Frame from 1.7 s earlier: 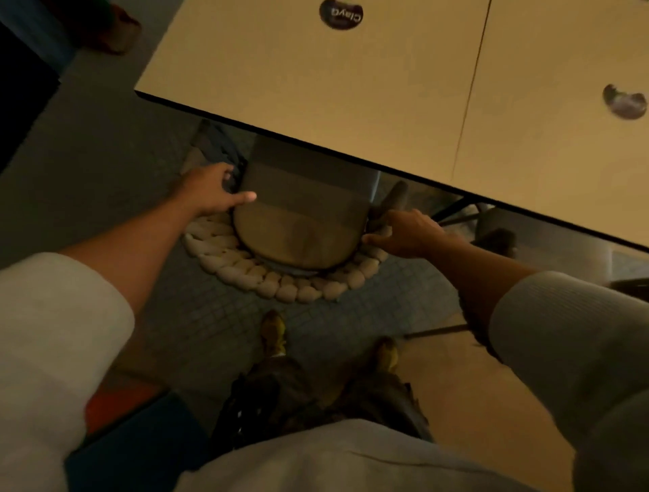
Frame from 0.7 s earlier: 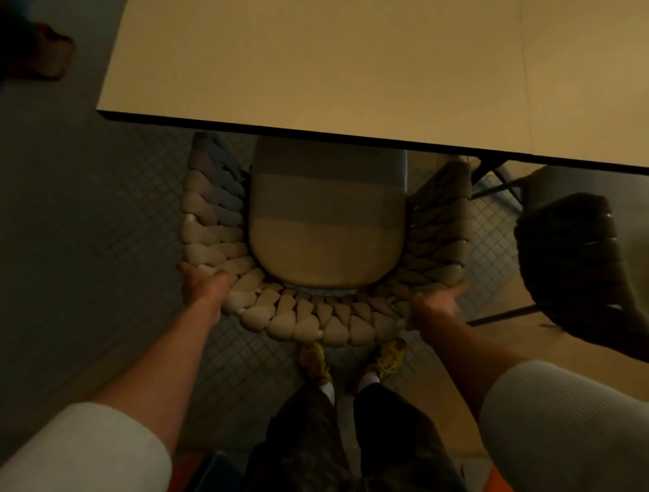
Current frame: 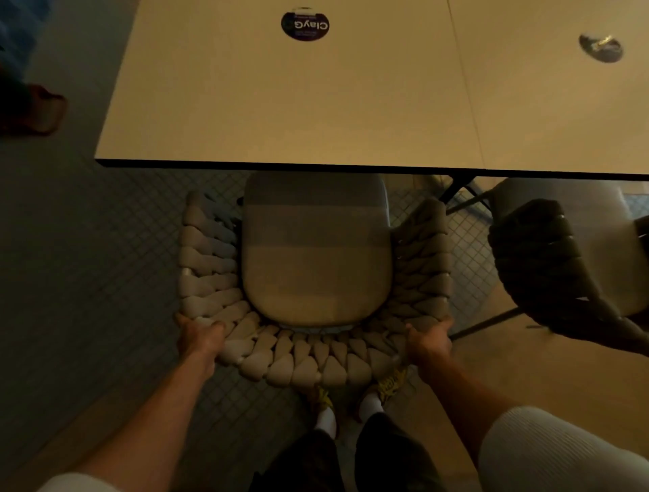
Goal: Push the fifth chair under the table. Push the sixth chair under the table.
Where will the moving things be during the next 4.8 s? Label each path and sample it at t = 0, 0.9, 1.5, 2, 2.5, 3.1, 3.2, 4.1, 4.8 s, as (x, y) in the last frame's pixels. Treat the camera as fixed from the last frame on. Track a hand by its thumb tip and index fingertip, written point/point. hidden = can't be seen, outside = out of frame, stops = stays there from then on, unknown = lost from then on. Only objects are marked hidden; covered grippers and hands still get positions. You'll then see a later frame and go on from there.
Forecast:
woven-back beige chair: (316, 279) (323, 276) (320, 276) (321, 275) (320, 275) (310, 264) stops
left hand: (222, 325)/(180, 313) (238, 324)/(198, 311) (248, 324)/(192, 311) (236, 329)/(190, 314) (255, 317)/(197, 313) (333, 287)/(278, 287) (343, 293)/(291, 284) (602, 351)/(501, 324) outside/(586, 274)
right hand: (406, 325)/(443, 319) (414, 321)/(456, 310) (409, 322)/(454, 314) (418, 316)/(463, 308) (411, 312)/(460, 308) (440, 299)/(477, 303) (457, 304)/(491, 309) outside outside

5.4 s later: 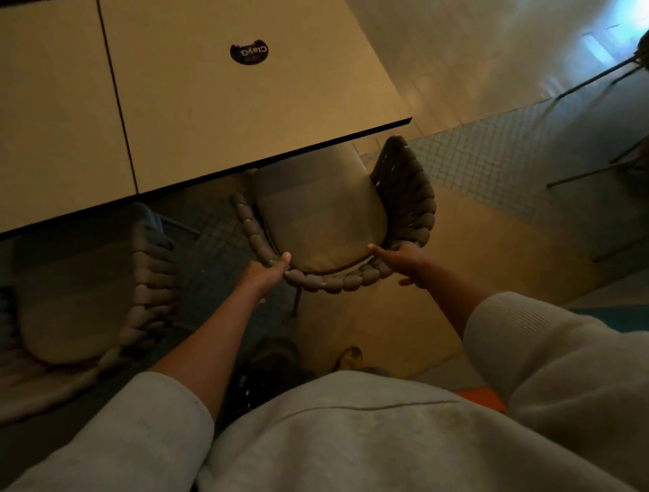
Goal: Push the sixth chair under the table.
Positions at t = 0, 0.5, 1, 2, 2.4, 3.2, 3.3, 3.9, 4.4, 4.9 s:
woven-back beige chair: (330, 221) (330, 221) (333, 230) (327, 249) (325, 255) (322, 258) (323, 258) (302, 257) (293, 246) (290, 246)
left hand: (289, 251)/(266, 264) (303, 233)/(275, 241) (298, 255)/(271, 268) (273, 289)/(256, 295) (268, 298)/(251, 304) (265, 302)/(249, 309) (264, 303)/(248, 309) (243, 302)/(222, 311) (227, 284)/(207, 290) (228, 286)/(206, 291)
right hand: (367, 244)/(390, 251) (394, 215)/(410, 224) (414, 202)/(441, 187) (409, 235)/(428, 222) (407, 236)/(425, 227) (400, 241)/(417, 230) (399, 241)/(416, 228) (378, 240)/(394, 229) (366, 232)/(384, 221) (367, 232)/(383, 219)

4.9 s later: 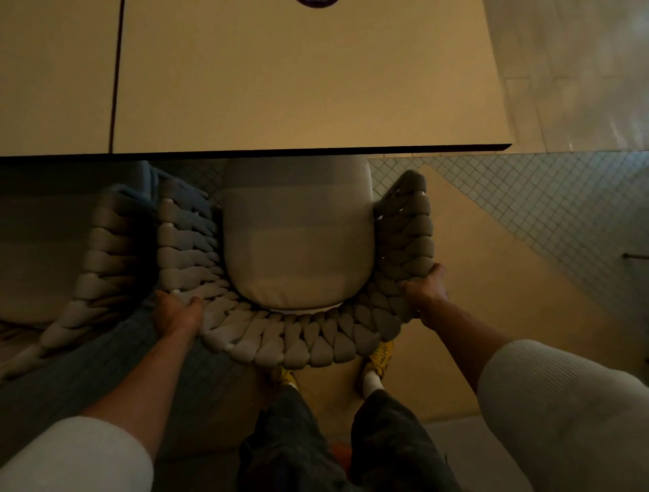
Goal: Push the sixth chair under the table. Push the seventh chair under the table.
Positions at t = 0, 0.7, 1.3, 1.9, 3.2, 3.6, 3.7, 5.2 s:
left hand: (201, 300)/(173, 298) (205, 306)/(169, 297) (196, 303)/(155, 294) (64, 299)/(22, 297) (326, 211)/(269, 190) (508, 195)/(415, 173) (527, 165)/(450, 141) outside
right hand: (398, 282)/(424, 270) (396, 284)/(423, 269) (400, 281)/(439, 265) (267, 259)/(302, 241) (462, 226)/(478, 218) (602, 189)/(615, 157) (621, 165)/(631, 136) outside

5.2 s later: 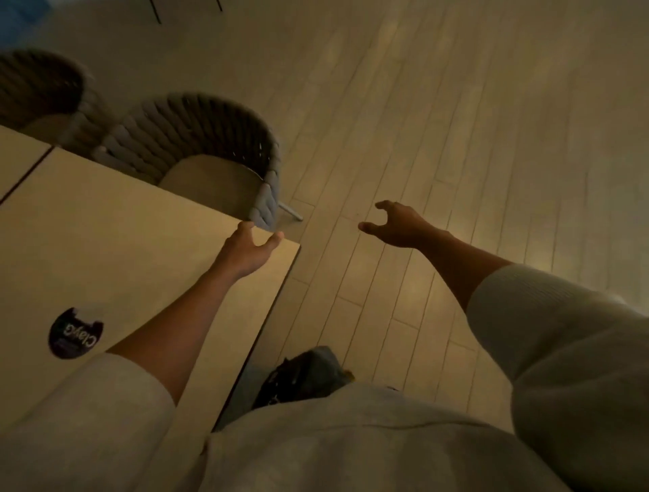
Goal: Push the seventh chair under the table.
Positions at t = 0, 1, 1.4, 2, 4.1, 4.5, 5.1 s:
woven-back beige chair: (198, 162) (198, 162) (198, 162) (198, 162) hidden hidden (224, 177)
left hand: (284, 232)/(257, 223) (265, 75)/(279, 88) (236, 85)/(242, 137) (209, 86)/(229, 132) unknown
right hand: (359, 225)/(379, 204) (295, 16)/(285, 9) (236, 14)/(216, 14) (172, 34)/(162, 43) unknown

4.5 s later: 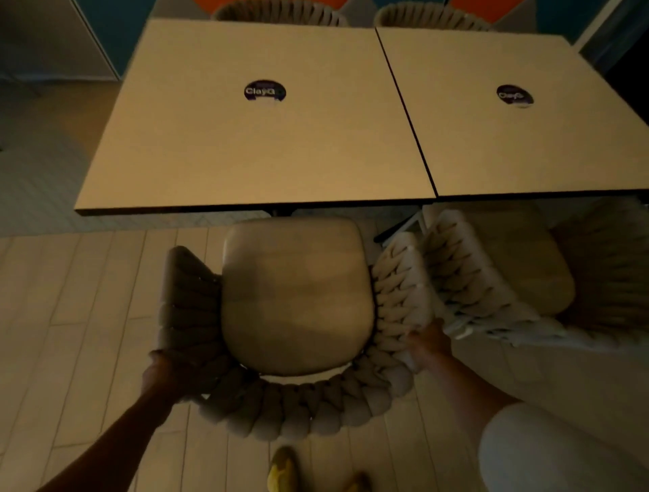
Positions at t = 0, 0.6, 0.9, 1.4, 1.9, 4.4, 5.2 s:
woven-back beige chair: hidden (302, 325) (302, 324) (298, 322) (286, 311) stops
woven-back beige chair: (527, 274) (527, 274) (527, 274) (527, 274) (527, 274) (584, 291) (588, 294)

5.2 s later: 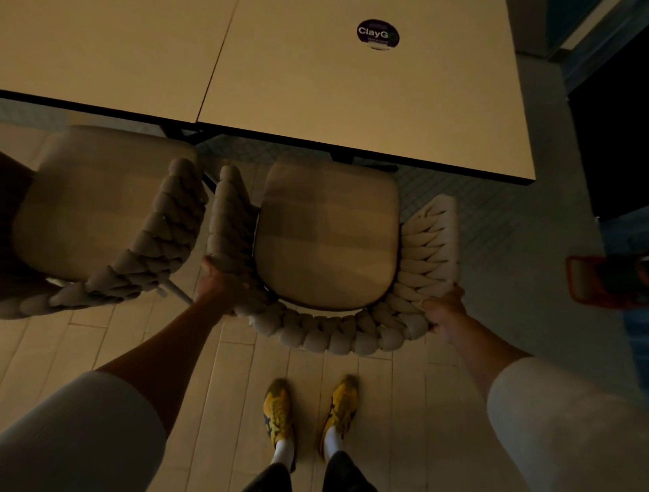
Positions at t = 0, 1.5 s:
woven-back beige chair: (330, 259) (315, 285)
left hand: (248, 284)/(208, 254) (255, 306)/(243, 291)
right hand: (413, 302)/(448, 289) (380, 337)/(405, 338)

